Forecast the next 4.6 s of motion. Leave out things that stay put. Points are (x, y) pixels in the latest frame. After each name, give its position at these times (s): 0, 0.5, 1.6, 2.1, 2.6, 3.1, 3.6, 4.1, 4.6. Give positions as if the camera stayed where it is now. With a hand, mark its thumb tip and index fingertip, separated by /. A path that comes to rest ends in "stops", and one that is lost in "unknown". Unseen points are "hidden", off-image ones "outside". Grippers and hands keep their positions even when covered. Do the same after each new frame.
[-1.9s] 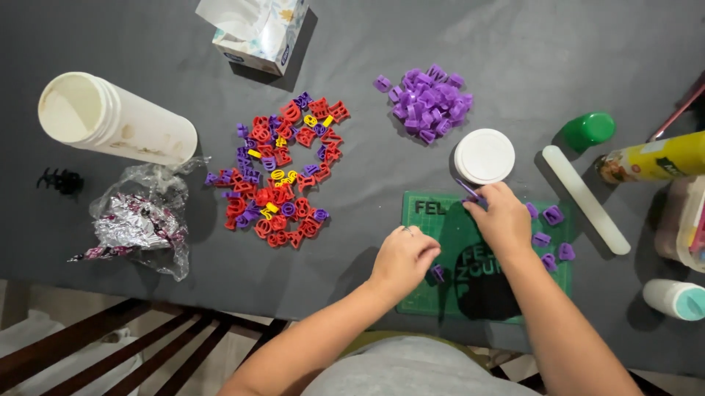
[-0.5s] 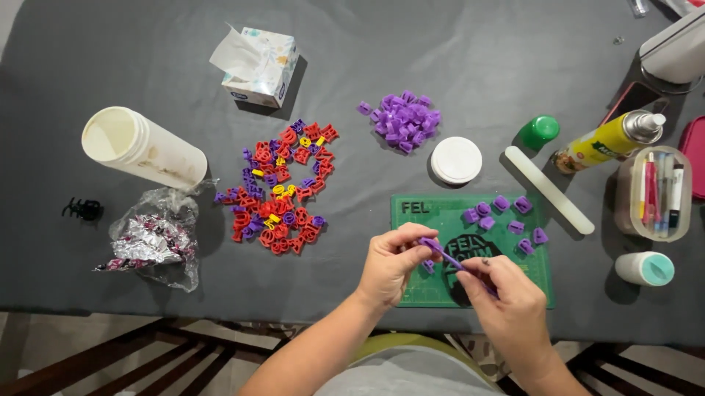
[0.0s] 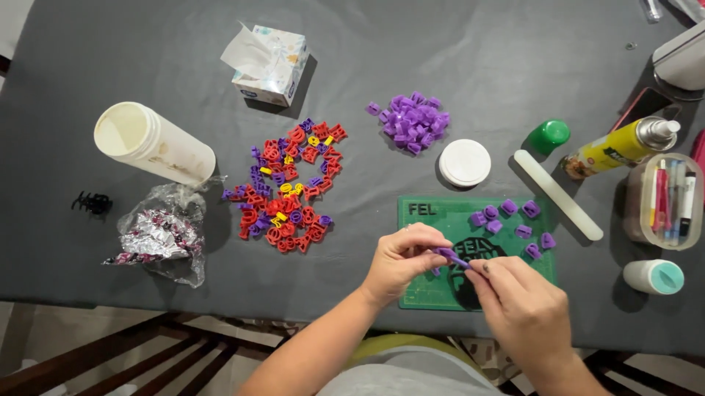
thin purple craft tool: (459, 262) (465, 266) (491, 249) (492, 241) (490, 243) (489, 245) (503, 216) (506, 202) (464, 222)
purple letter I cutter: (444, 253) (450, 258) (453, 252) (470, 249) (468, 246) (467, 247) hidden hidden hidden
left hand: (447, 262)/(447, 246) (451, 265)/(454, 252) (457, 259)/(458, 246) (470, 257)/(465, 247) (465, 252)/(461, 246) (463, 249)/(459, 242) (442, 233)/(440, 230) (439, 238)/(442, 229) (445, 231)/(450, 223)
right hand: (471, 271)/(477, 270) (478, 271)/(490, 282) (499, 265)/(498, 260) (479, 249)/(477, 248) (478, 249)/(478, 251) (474, 250)/(475, 250) (492, 222)/(497, 223) (492, 211)/(505, 206) (445, 236)/(445, 228)

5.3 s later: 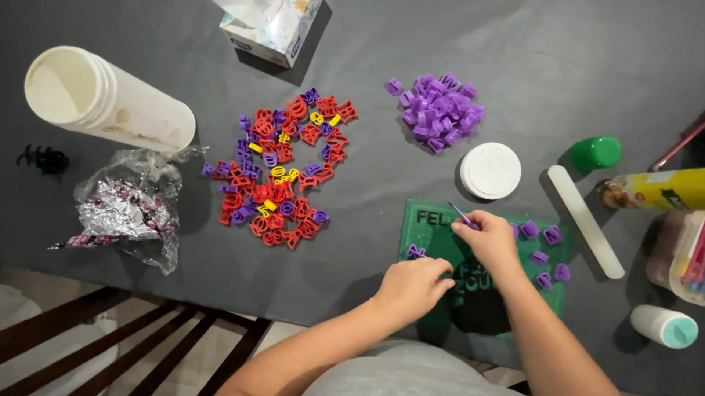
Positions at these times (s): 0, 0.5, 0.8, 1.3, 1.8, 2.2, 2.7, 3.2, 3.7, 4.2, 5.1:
thin purple craft tool: (462, 216) (462, 212) (463, 210) (466, 235) (461, 235) (462, 237) (562, 237) (545, 252) (415, 246) (458, 266) (531, 343)
purple letter Z cutter: (415, 253) (415, 253) (415, 253) (415, 253) (415, 253) (415, 253) (415, 253) (415, 253) (419, 251) (430, 278) (464, 313)
left hand: (450, 282)/(448, 272) (439, 261)/(452, 237) (436, 260)/(449, 240) (440, 259)/(443, 240) (438, 265)/(439, 246) (437, 268)/(438, 248) (420, 269)/(418, 273) (389, 258)/(387, 253) (387, 226)/(393, 217) (390, 232)/(448, 209) (455, 315)/(472, 294)
right hand: (454, 229)/(458, 224) (456, 222)/(459, 218) (457, 220)/(463, 216) (466, 245)/(464, 223) (458, 247)/(455, 223) (459, 248)/(457, 226) (551, 241)/(547, 235) (532, 253)/(537, 250) (419, 254)/(426, 250) (436, 272)/(436, 275) (540, 360)/(530, 335)

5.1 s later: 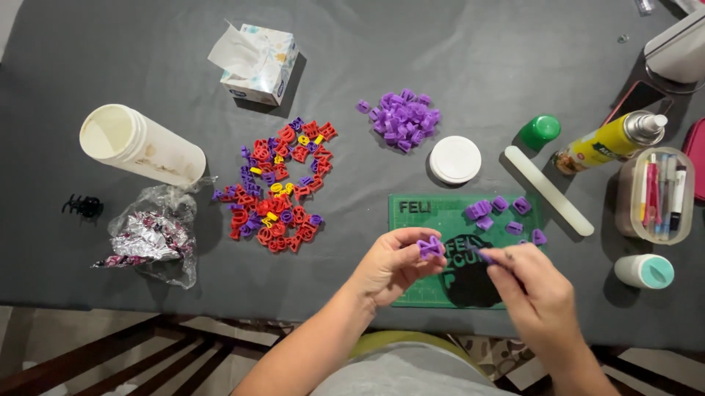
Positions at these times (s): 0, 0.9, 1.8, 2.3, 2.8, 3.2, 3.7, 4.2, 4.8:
thin purple craft tool: (485, 257) (462, 268) (468, 273) (474, 255) (471, 269) (465, 269) (466, 265) (473, 253) (479, 245)
purple letter Z cutter: (431, 249) (441, 261) (437, 264) (461, 265) (454, 261) (451, 257) (452, 254) (456, 247) (459, 243)
left hand: (423, 250)/(439, 238) (432, 271)/(447, 235) (432, 276)/(440, 239) (454, 274)/(454, 253) (444, 252)/(448, 253) (443, 247)/(445, 250) (439, 241)/(442, 248) (440, 243)/(442, 249) (439, 242)/(439, 244)
right hand: (493, 268)/(484, 252) (475, 281)/(475, 273) (489, 285)/(487, 275) (466, 267)/(464, 274) (464, 268)/(468, 274) (463, 264)/(463, 264) (466, 258)/(466, 257) (464, 252)/(463, 250) (466, 246)/(470, 253)

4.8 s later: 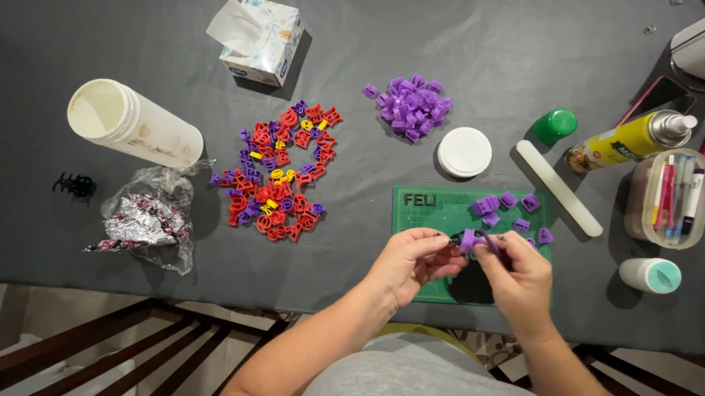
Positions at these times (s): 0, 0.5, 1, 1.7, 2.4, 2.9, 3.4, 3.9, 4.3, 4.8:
thin purple craft tool: (491, 245) (501, 230) (418, 258) (472, 219) (473, 199) (448, 188) (465, 183) (454, 200) stops
purple letter Z cutter: (468, 241) (481, 226) (411, 258) hidden hidden hidden hidden hidden hidden hidden
black fondant letter Z: (454, 240) (446, 246) (411, 221) (454, 221) (449, 207) (446, 198) stops
left hand: (448, 240)/(448, 242) (448, 251)/(446, 239) (401, 217)/(409, 215) (447, 221)/(451, 218) (449, 238)/(446, 229) (449, 251)/(449, 225) (450, 240)/(447, 210) stops
right hand: (478, 245)/(481, 253) (481, 232)/(485, 234) (416, 262)/(425, 260) (458, 226)/(458, 225) (462, 208)/(466, 206) (446, 199)/(449, 193) (462, 191)/(462, 181) (464, 208)/(455, 197) stops

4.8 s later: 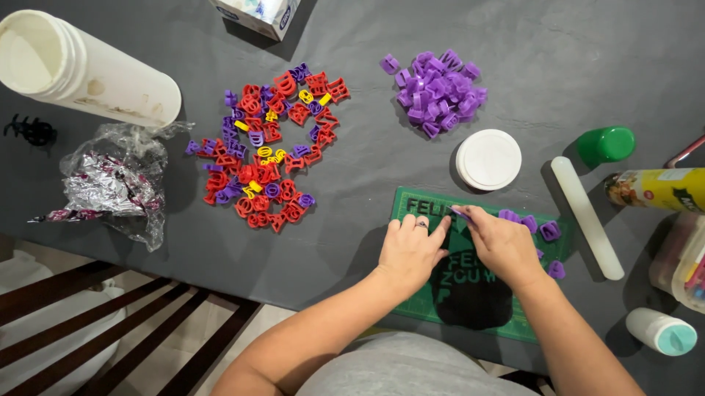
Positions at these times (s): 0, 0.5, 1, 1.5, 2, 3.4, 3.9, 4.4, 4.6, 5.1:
thin purple craft tool: (463, 215) (473, 230) (451, 243) (452, 240) (452, 242) (455, 234) (452, 229) (494, 213) (592, 239) (566, 273)
left hand: (444, 253)/(449, 220) (433, 238)/(439, 209) (431, 213)/(453, 208) (432, 218)/(455, 211) (421, 217)/(442, 209) (431, 226)/(449, 218) (431, 226)/(449, 217) (430, 227)/(448, 219) (417, 234)/(432, 229) (498, 237)/(520, 219)
right hand: (471, 225)/(463, 211) (479, 241)/(474, 228) (470, 249)/(463, 242) (474, 247)/(465, 240) (477, 250)/(466, 243) (479, 236)/(480, 242) (474, 232)/(474, 233) (514, 225)/(503, 215) (581, 237)/(587, 235) (556, 270)/(566, 269)

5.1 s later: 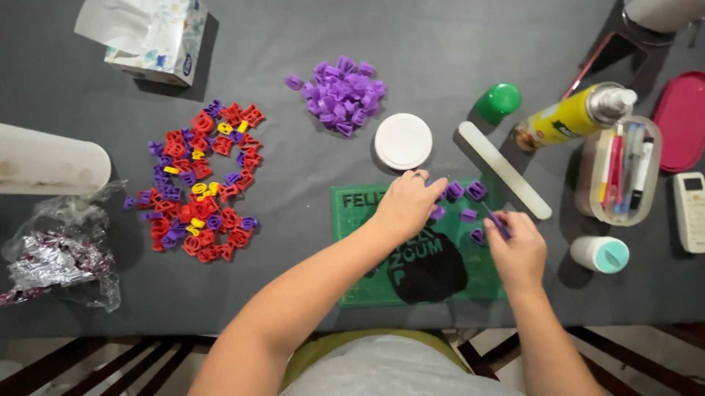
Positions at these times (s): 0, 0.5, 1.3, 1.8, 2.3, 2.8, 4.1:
thin purple craft tool: (496, 221) (485, 224) (422, 184) (342, 251) (457, 195) (426, 271) (455, 296)
small purple letter cutter: hidden (433, 203) (301, 250) (308, 251) (311, 254) stops
purple letter C cutter: (436, 212) (436, 212) (436, 212) (436, 212) (441, 207) (404, 269) (417, 264)
left hand: (430, 206)/(441, 184) (420, 206)/(421, 204) (311, 249)/(310, 240) (308, 252)/(307, 245) (354, 253)/(354, 247) (359, 201)/(414, 189) (411, 282)/(424, 250)
right hand: (487, 222)/(495, 218) (474, 225)/(481, 221) (424, 193)/(431, 180) (349, 261)/(350, 243) (454, 204)/(457, 192) (415, 270)/(417, 274) (476, 315)/(478, 300)

